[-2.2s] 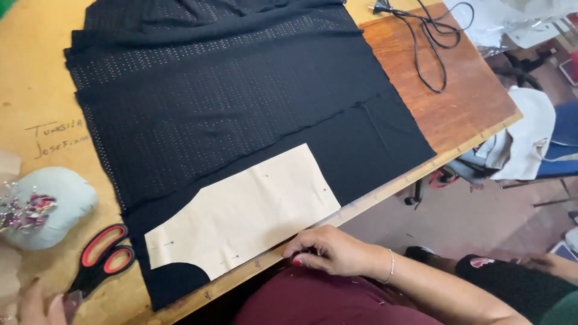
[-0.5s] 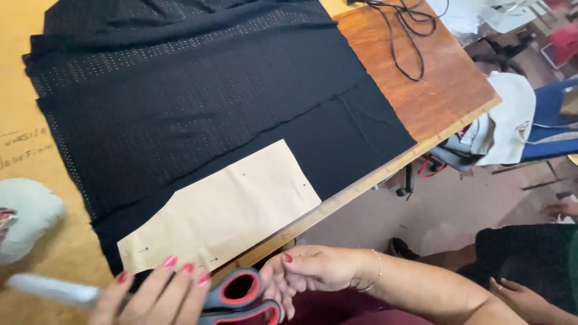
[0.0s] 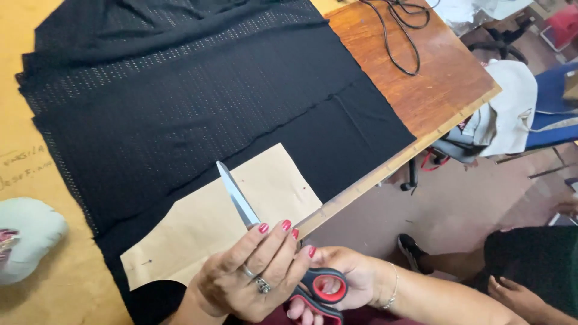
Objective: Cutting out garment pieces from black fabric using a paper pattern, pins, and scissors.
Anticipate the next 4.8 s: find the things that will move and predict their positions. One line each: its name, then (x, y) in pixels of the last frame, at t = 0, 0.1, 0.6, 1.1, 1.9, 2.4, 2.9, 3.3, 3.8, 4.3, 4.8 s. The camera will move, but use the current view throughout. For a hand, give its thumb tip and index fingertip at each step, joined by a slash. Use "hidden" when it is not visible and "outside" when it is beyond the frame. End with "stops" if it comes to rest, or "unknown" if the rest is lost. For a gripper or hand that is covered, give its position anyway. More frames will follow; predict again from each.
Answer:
scissors with black and red handles: (284, 257) (282, 254) (364, 229) (361, 241) (343, 221) (344, 222) (349, 227) (345, 220) (342, 211) (337, 206) (331, 199)
left hand: (300, 276)/(310, 249) (297, 272)/(311, 251) (262, 220)/(264, 204) (308, 200)/(291, 161) (310, 199)/(285, 157) (309, 199)/(284, 157) stops
right hand: (316, 282)/(290, 291) (331, 285)/(299, 284) (364, 265)/(352, 246) (367, 264)/(364, 263) (342, 240)/(340, 236) (345, 245)/(343, 240) (344, 251)/(353, 248) (340, 240)/(346, 240) (340, 232)/(346, 234) (335, 228)/(342, 227) (328, 220)/(338, 221)

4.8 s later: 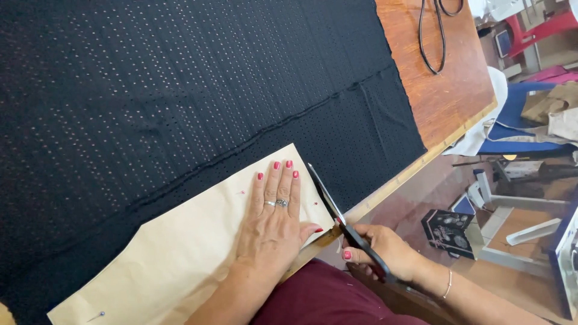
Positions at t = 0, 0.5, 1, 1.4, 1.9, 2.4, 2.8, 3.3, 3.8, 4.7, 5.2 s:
scissors with black and red handles: (342, 224) (337, 216) (333, 204) (330, 191) (323, 185) (350, 150) (339, 122) (327, 120) (317, 121) (292, 135) (274, 148)
left hand: (320, 227)/(297, 172) (319, 229)/(297, 172) (318, 227)/(296, 171) (318, 227)/(296, 171) (315, 227)/(294, 173) (317, 232)/(295, 178) (318, 227)/(288, 181) (319, 228)/(286, 185) (321, 230)/(256, 188) (263, 233)/(197, 224) (249, 243)/(201, 220)
right hand: (340, 254)/(346, 251) (333, 246)/(344, 244) (330, 230)/(344, 232) (324, 219)/(341, 221) (320, 212)/(336, 215) (366, 181)/(367, 168) (365, 144)/(359, 120) (354, 140)/(353, 115) (344, 141)/(340, 111) (320, 157)/(315, 127) (303, 170)/(301, 137)

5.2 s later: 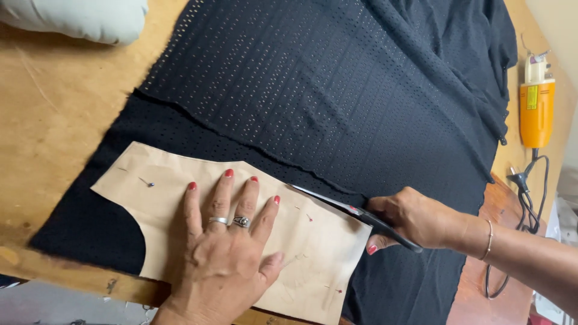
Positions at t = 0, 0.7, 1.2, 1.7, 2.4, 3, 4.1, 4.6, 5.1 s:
scissors with black and red handles: (357, 212) (335, 202) (320, 193) (309, 187) (306, 160) (289, 165) (245, 162) (229, 160) (207, 148)
left hand: (280, 258)/(276, 200) (263, 263)/(258, 198) (264, 264)/(258, 197) (263, 263)/(256, 196) (267, 260)/(212, 172) (267, 257)/(201, 173) (265, 260)/(197, 174) (264, 260)/(196, 174) (264, 259)/(207, 176)
right hand: (366, 250)/(382, 226) (344, 244)/(358, 219) (327, 236)/(344, 213) (316, 229)/(338, 207) (320, 202)/(330, 161) (299, 212)/(307, 170) (256, 211)/(280, 180) (238, 208)/(262, 178) (222, 196)/(241, 167)

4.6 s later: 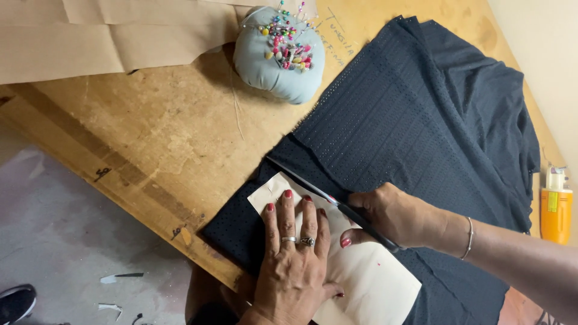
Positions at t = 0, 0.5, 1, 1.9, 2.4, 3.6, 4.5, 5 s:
scissors with black and red handles: (335, 202) (321, 189) (364, 185) (331, 134) (322, 131) (311, 147) (315, 155) (454, 320)
left hand: (340, 294)/(321, 209) (342, 292)/(329, 213) (337, 276)/(321, 210) stops
right hand: (342, 243)/(356, 223) (329, 231)/(341, 210) (384, 226)/(389, 193) (360, 125)/(341, 114) (342, 144)/(330, 111) (333, 162)/(327, 124) (346, 179)/(336, 135) outside/(443, 315)

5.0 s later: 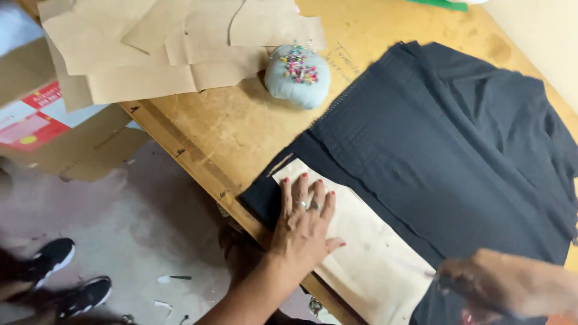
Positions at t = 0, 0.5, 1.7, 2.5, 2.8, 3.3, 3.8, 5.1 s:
scissors with black and red handles: (456, 287) outside outside (288, 319) (259, 303) (266, 284) (267, 286) (276, 279)
left hand: (346, 242)/(333, 190) (346, 243)/(337, 195) (306, 183)/(308, 191) (292, 186)/(303, 213) (290, 189)/(299, 210) (287, 185)/(299, 208) (285, 187)/(298, 210) (301, 197)/(293, 196)
right hand: (456, 304)/(446, 284) outside outside outside (244, 307)/(238, 320) (252, 285)/(247, 301) (252, 286)/(249, 310) (272, 284)/(259, 303)

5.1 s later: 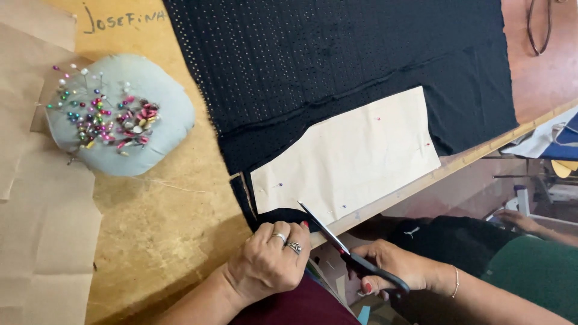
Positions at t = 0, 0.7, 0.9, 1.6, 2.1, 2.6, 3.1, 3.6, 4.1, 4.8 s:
scissors with black and red handles: (348, 255) (346, 108) (323, 67) hidden hidden (294, 64) stops
left hand: (307, 224)/(298, 226) (195, 262)/(200, 270) (32, 297)/(17, 285) outside outside outside/(125, 300) (256, 224)/(268, 181) (252, 220)/(261, 181) (254, 223)/(262, 184) (259, 218)/(265, 209)
right hand: (362, 282)/(358, 280) (374, 137)/(361, 102) (362, 96)/(339, 65) outside outside outside (269, 212)/(267, 205) (267, 216)/(267, 213) (259, 218)/(258, 219) (285, 210)/(283, 207)

